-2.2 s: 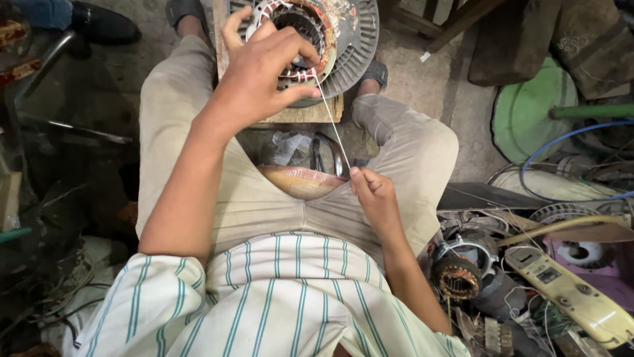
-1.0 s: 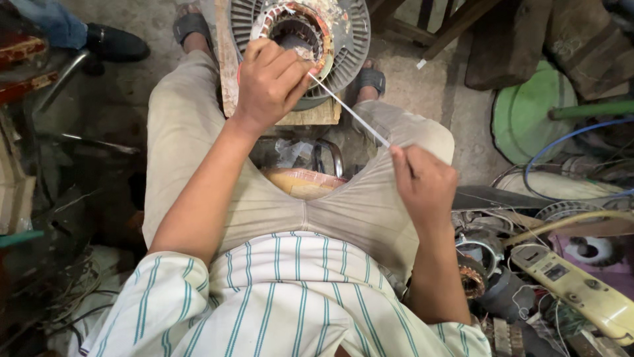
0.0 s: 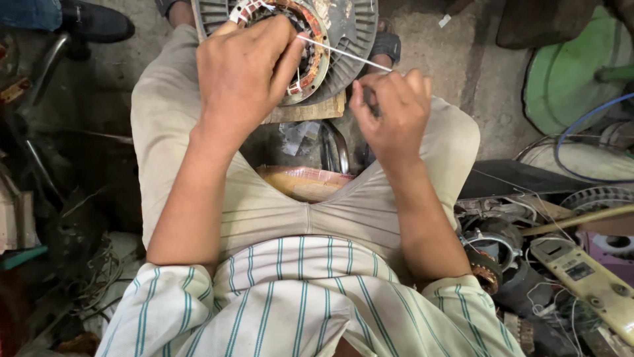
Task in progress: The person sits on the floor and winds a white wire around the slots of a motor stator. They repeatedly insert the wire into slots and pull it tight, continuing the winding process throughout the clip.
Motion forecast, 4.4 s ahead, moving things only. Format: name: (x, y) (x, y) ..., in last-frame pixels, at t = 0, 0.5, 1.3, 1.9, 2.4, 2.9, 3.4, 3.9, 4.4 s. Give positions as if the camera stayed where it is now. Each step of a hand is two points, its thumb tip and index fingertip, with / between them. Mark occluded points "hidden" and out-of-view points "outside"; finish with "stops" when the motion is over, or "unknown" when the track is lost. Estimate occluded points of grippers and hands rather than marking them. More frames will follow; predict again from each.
white lacing string: (343, 53) (326, 54) (313, 54) (313, 58) (311, 61) (311, 66) (311, 60) (304, 51) (299, 51)
left hand: (299, 37)/(276, 55) (299, 38)/(281, 54) (298, 43)/(281, 56) (294, 40)/(279, 47) (286, 47)/(271, 55) (295, 54)/(277, 65) (295, 48)/(277, 60) (296, 52)/(282, 58) (288, 40)/(281, 44)
right hand: (354, 84)/(361, 84) (325, 100)/(330, 95) (317, 95)/(330, 94) (332, 93)/(332, 84) (328, 98)/(332, 93) (338, 98)/(337, 88) (326, 83)/(328, 72) (312, 77)/(314, 53) (360, 52)/(348, 73)

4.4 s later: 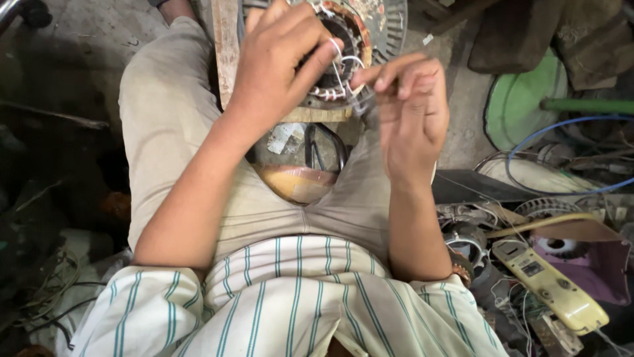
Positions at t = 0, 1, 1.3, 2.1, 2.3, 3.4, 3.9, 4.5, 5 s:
white lacing string: (342, 61) (364, 137) (360, 119) (356, 96) (378, 94) (371, 76) (394, 81) (410, 79) (390, 80)
left hand: (330, 49)/(319, 52) (329, 76)/(327, 68) (345, 106)/(342, 77) (337, 94)/(343, 83) (335, 93)/(338, 78) (339, 99)/(345, 81) (351, 73)/(342, 75) (348, 68)/(341, 71) (350, 67)/(342, 68)
right hand: (409, 71)/(390, 89) (416, 181)/(404, 192) (385, 158)/(381, 163) (355, 103)/(356, 105) (409, 109)/(382, 117) (426, 18)/(415, 62) (433, 96)/(423, 106) (474, 98)/(468, 86) (441, 94)/(447, 82)

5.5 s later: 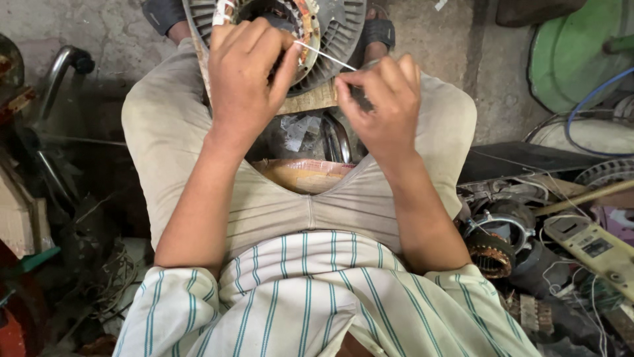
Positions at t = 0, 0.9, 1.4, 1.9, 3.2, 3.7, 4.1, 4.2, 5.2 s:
white lacing string: (325, 56) (305, 53) (303, 56) (297, 49) (286, 39) (288, 41) (295, 43) (318, 45) (303, 60)
left hand: (295, 47)/(284, 55) (293, 49)/(283, 55) (275, 46)/(272, 43) (269, 42)/(269, 38) (269, 37)/(269, 33) (272, 36)/(271, 34) (284, 51)/(286, 43) (306, 78)/(307, 68) (292, 93)/(289, 84)
right hand: (338, 83)/(346, 82) (316, 74)/(320, 65) (309, 82)/(314, 66) (313, 79)/(317, 56) (300, 55)/(306, 50) (305, 55)/(310, 51) (322, 61)/(312, 42) (329, 62)/(321, 40) (308, 63)/(313, 57)

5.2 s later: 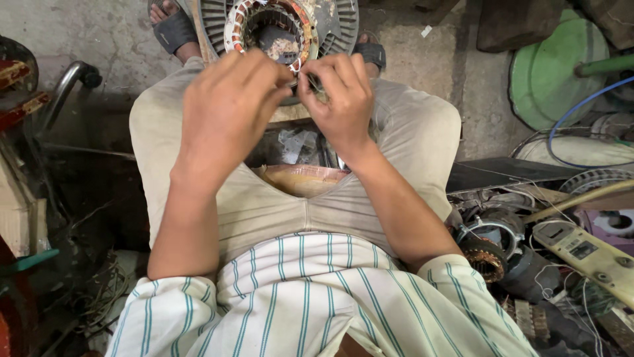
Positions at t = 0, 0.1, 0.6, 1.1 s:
left hand: (287, 99)/(285, 90) (286, 84)/(281, 69) (289, 72)/(286, 71) (289, 76)/(292, 70)

